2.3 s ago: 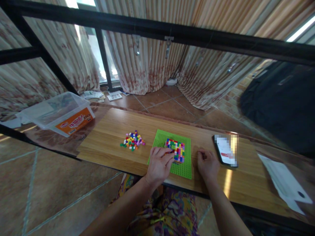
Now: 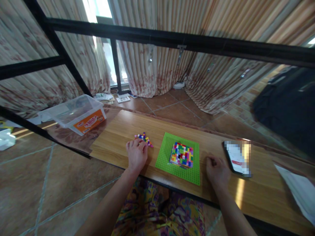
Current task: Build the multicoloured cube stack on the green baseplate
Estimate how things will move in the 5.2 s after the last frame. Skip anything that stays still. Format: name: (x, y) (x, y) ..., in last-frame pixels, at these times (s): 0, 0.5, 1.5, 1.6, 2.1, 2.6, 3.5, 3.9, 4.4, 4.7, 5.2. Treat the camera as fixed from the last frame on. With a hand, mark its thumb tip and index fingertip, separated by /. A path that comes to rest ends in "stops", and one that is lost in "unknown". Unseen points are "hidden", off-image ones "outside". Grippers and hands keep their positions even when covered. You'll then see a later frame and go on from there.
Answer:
small pale brick: hidden (174, 152) (182, 152) (181, 153) hidden hidden hidden hidden hidden hidden hidden
small orange brick: hidden hidden hidden hidden hidden hidden hidden (149, 147) (180, 153) stops
left hand: (147, 146)/(147, 144) (174, 153)/(176, 154) (180, 154)/(182, 156) (179, 154)/(181, 156) (179, 158)/(185, 156) (177, 159)/(182, 156) (142, 147)/(143, 145) (149, 149)/(151, 148) (178, 156)/(181, 156) (179, 154)/(181, 155) (178, 154)/(181, 153)

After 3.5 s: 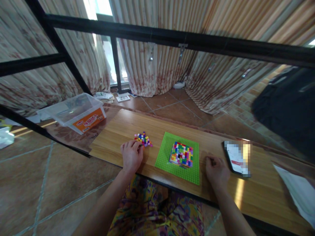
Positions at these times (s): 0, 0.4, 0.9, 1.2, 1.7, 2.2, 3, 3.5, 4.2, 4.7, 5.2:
small orange brick: hidden (149, 146) (180, 152) (180, 153) (180, 153) hidden hidden hidden hidden hidden hidden
small purple brick: hidden hidden hidden hidden hidden hidden hidden hidden (158, 150) (178, 153) (181, 156)
left hand: (142, 147)/(143, 145) (149, 148)/(151, 147) (178, 155)/(181, 155) (179, 153)/(181, 155) (178, 154)/(181, 153) (178, 158)/(182, 155) (166, 155)/(169, 148) (146, 147)/(147, 144) (159, 151)/(161, 151) (176, 155)/(181, 157) (180, 156)/(182, 159)

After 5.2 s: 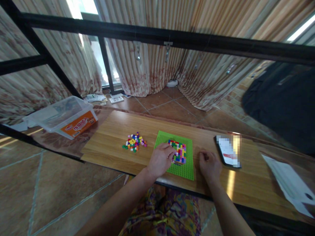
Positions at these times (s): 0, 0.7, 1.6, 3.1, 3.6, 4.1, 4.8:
small pink brick: hidden hidden hidden hidden hidden (138, 141) (165, 153)
left hand: (174, 154)/(176, 156) (174, 158)/(176, 158) (135, 147)/(136, 142) (137, 145)/(139, 141) (137, 144)/(138, 142) (139, 142)/(140, 142) (165, 153)/(167, 153)

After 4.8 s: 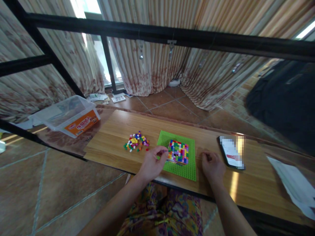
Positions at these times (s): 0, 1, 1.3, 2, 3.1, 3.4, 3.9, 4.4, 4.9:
small pink brick: (167, 153) (176, 155) hidden hidden hidden hidden hidden hidden hidden
small yellow brick: hidden hidden hidden hidden hidden hidden hidden (163, 153) (176, 157)
left hand: (167, 153)/(169, 152) (176, 155)/(178, 155) (175, 156)/(177, 157) (173, 162)/(180, 156) (135, 143)/(137, 141) (139, 144)/(139, 141) (139, 142)/(138, 142) (162, 155)/(162, 155) (175, 161)/(176, 158)

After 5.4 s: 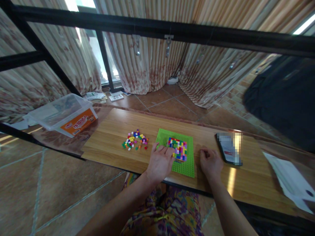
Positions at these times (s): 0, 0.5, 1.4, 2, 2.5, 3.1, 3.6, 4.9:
small red brick: hidden hidden hidden hidden (138, 148) (173, 149) stops
left hand: (174, 157)/(175, 155) (174, 159)/(176, 158) (167, 166)/(168, 153) (139, 152)/(140, 147) (138, 150)/(139, 149) (173, 151)/(176, 150) stops

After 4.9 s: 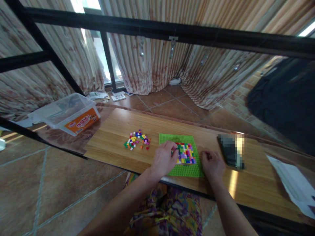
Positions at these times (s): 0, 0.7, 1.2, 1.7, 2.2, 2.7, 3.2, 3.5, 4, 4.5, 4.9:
small white brick: hidden hidden hidden hidden hidden hidden hidden hidden (130, 146) (131, 147) (149, 150)
left hand: (176, 151)/(178, 150) (176, 151)/(180, 151) (178, 151)/(181, 148) (174, 151)/(176, 147) (175, 148)/(174, 146) (176, 149)/(174, 145) (177, 149)/(174, 145) (165, 148)/(164, 144) (132, 154)/(133, 151) (132, 150)/(133, 151) (149, 152)/(150, 152)

